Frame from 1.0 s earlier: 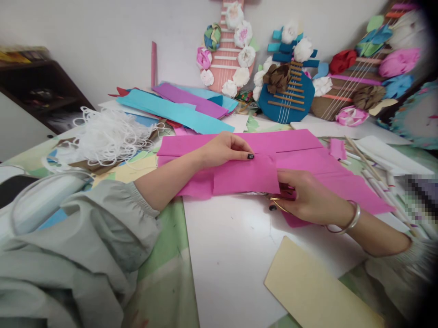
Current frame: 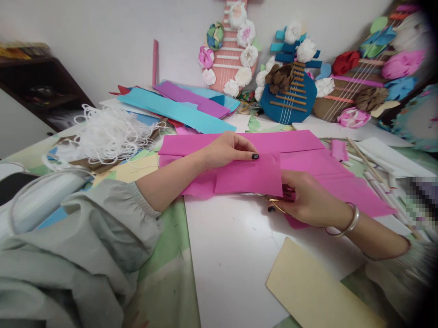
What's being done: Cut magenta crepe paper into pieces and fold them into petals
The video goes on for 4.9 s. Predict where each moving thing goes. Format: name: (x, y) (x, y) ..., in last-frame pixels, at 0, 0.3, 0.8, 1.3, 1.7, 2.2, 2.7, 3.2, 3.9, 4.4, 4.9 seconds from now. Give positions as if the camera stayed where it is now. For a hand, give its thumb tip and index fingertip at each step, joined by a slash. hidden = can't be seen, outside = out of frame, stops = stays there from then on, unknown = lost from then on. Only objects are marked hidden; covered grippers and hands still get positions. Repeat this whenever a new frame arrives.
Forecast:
small magenta crepe paper piece: (248, 174) (247, 174) (248, 174) (248, 174) (250, 174) (250, 173) (252, 171) (255, 170) (255, 170) (254, 160) (343, 157)
gold-handled scissors: (270, 199) (269, 199) (266, 198) (263, 198) (260, 198) (257, 197) (255, 196) (252, 197) (251, 196) (275, 191) outside
left hand: (259, 157)/(258, 158) (261, 157)/(259, 158) (261, 156)/(259, 156) (263, 156)/(260, 157) (263, 156)/(261, 157) (265, 155)/(262, 157) (266, 154)/(262, 156) (266, 154)/(263, 155) (266, 153)/(263, 155) (262, 139)/(255, 141) (323, 145)/(334, 147)
right hand: (270, 201)/(267, 196) (270, 200)/(266, 196) (270, 200)/(268, 199) (268, 199)/(266, 199) (264, 199)/(262, 198) (262, 197)/(261, 198) (259, 197)/(257, 197) (255, 197)/(253, 195) (253, 199)/(250, 197) (283, 194)/(270, 192) (412, 194)/(383, 196)

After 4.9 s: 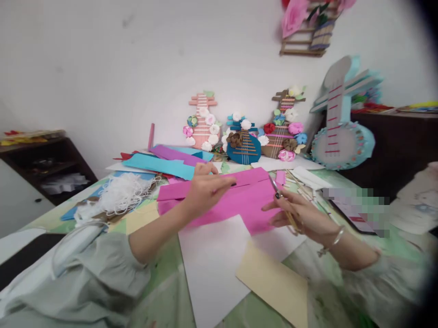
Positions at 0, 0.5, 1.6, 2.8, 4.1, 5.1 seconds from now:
small magenta crepe paper piece: (240, 187) (249, 224) (226, 258) (232, 270) (231, 270) (232, 276)
gold-handled scissors: (285, 204) (277, 223) (254, 254) (251, 264) (250, 261) (255, 262)
left hand: (231, 183)/(237, 184) (233, 226)/(235, 224) (227, 220)/(225, 220) (235, 230)/(230, 231) (235, 231)/(230, 231) (237, 233)/(233, 236)
right hand: (270, 197)/(272, 200) (257, 227)/(271, 220) (236, 248)/(241, 254) (229, 264)/(230, 262) (232, 266)/(238, 268) (238, 267)/(240, 267)

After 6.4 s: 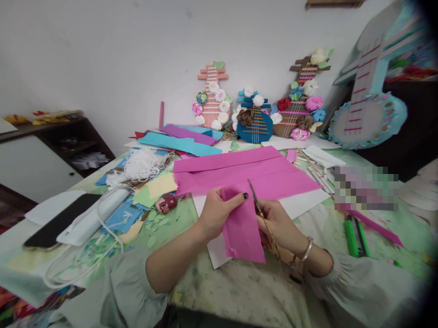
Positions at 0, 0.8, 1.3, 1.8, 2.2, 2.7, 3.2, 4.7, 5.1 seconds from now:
small magenta crepe paper piece: (243, 226) (226, 215) (227, 215) (227, 215) (228, 215) (227, 216) (228, 216) (230, 213) (226, 203)
gold-handled scissors: (262, 217) (283, 216) (277, 226) (277, 227) (277, 227) (276, 228) (275, 227) (284, 209) (292, 190)
left hand: (249, 194)/(246, 197) (243, 201)/(241, 200) (241, 208)/(245, 207) (240, 209)/(246, 206) (241, 210)/(247, 207) (243, 210)/(246, 208) (243, 210)/(245, 209) (238, 191)/(237, 189) (225, 183)/(227, 181)
right hand: (245, 220)/(250, 221) (267, 217)/(264, 227) (260, 235)/(260, 238) (261, 239)/(260, 239) (260, 239)/(260, 241) (260, 242)/(257, 240) (259, 242)/(256, 240) (267, 203)/(267, 190) (287, 197)/(282, 186)

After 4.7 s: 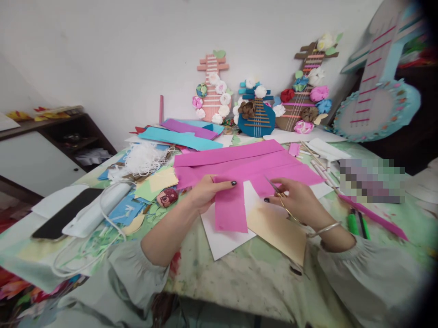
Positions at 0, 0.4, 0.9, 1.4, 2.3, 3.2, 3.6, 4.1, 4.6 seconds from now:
small magenta crepe paper piece: (230, 206) (226, 197) (236, 188) (239, 187) (233, 223) (233, 226) stops
gold-handled scissors: (285, 202) (295, 184) (298, 192) stops
left hand: (238, 184)/(238, 182) (226, 177)/(228, 175) (221, 171)/(227, 166) (223, 171)/(227, 166) (255, 211)/(257, 192) (255, 209)/(256, 190) (256, 211)/(258, 190) (255, 210)/(254, 189) (257, 211)/(254, 190)
right hand: (269, 196)/(268, 184) (289, 190)/(283, 180) (242, 214)/(242, 201) (246, 210)/(246, 202) (257, 211)/(254, 198) (256, 209)/(254, 198) stops

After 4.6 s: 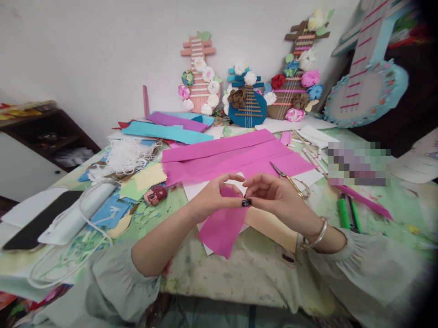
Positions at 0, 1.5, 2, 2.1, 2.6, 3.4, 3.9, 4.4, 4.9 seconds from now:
small magenta crepe paper piece: (224, 223) (234, 181) (222, 195) stops
left hand: (247, 203)/(245, 181) (227, 175)/(235, 177) (214, 202)/(222, 205) (214, 206)/(223, 208) (213, 209)/(220, 214) (218, 204)/(220, 207) stops
right hand: (246, 199)/(246, 188) (264, 194)/(254, 197) (239, 205)/(231, 206) (239, 205)/(232, 207) (236, 206)/(230, 213) (233, 204)/(228, 207) (229, 204)/(227, 208) (229, 206)/(227, 209) (226, 206)/(225, 209)

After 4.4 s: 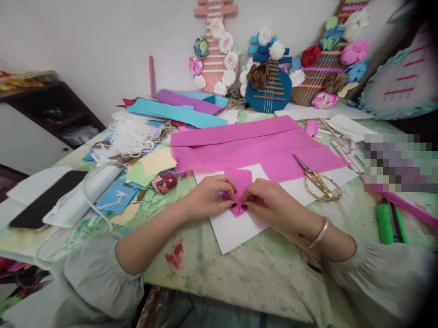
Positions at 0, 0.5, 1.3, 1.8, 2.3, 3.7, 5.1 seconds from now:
left hand: (233, 201)/(234, 204) (232, 199)/(235, 201) (229, 198)/(229, 201) (227, 207)/(235, 209) (225, 236)/(234, 211) (223, 240)/(232, 217) (224, 241)/(236, 215)
right hand: (247, 201)/(245, 205) (244, 202)/(242, 204) (244, 201)/(233, 204) (243, 202)/(234, 205) (243, 201)/(233, 203) (245, 202)/(248, 207) (242, 202)/(241, 204)

